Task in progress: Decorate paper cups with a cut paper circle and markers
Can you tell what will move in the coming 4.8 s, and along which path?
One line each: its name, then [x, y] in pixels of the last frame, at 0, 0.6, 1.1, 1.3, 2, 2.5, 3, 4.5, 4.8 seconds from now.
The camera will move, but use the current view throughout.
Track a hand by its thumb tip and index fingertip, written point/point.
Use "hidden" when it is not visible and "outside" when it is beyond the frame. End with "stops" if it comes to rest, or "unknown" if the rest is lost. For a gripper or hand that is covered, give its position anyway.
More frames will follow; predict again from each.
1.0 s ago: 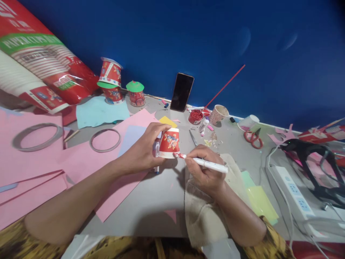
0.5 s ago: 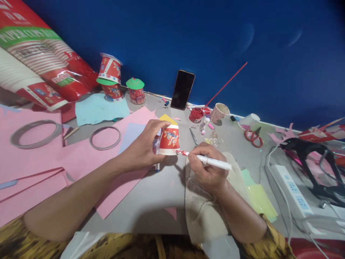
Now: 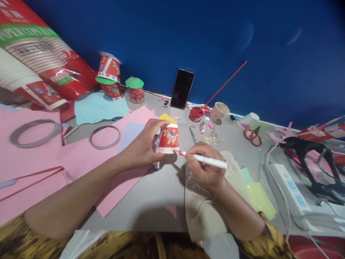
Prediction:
red patterned paper cup: [169, 139] [169, 138] [172, 133] [173, 133] [169, 134] stops
white marker with red tip: [203, 158] [206, 157] [199, 149] [198, 151] [208, 156] [209, 161] [205, 159] [203, 161] [212, 158]
left hand: [170, 153]/[172, 126] [167, 152]/[172, 124] [170, 149]/[169, 119] stops
right hand: [187, 152]/[186, 159] [192, 151]/[191, 157] [187, 147]/[188, 141] [185, 148]/[186, 145] [195, 151]/[190, 147] [190, 154]/[187, 156] [189, 153]/[188, 157] [189, 155]/[186, 159] [197, 151]/[195, 157]

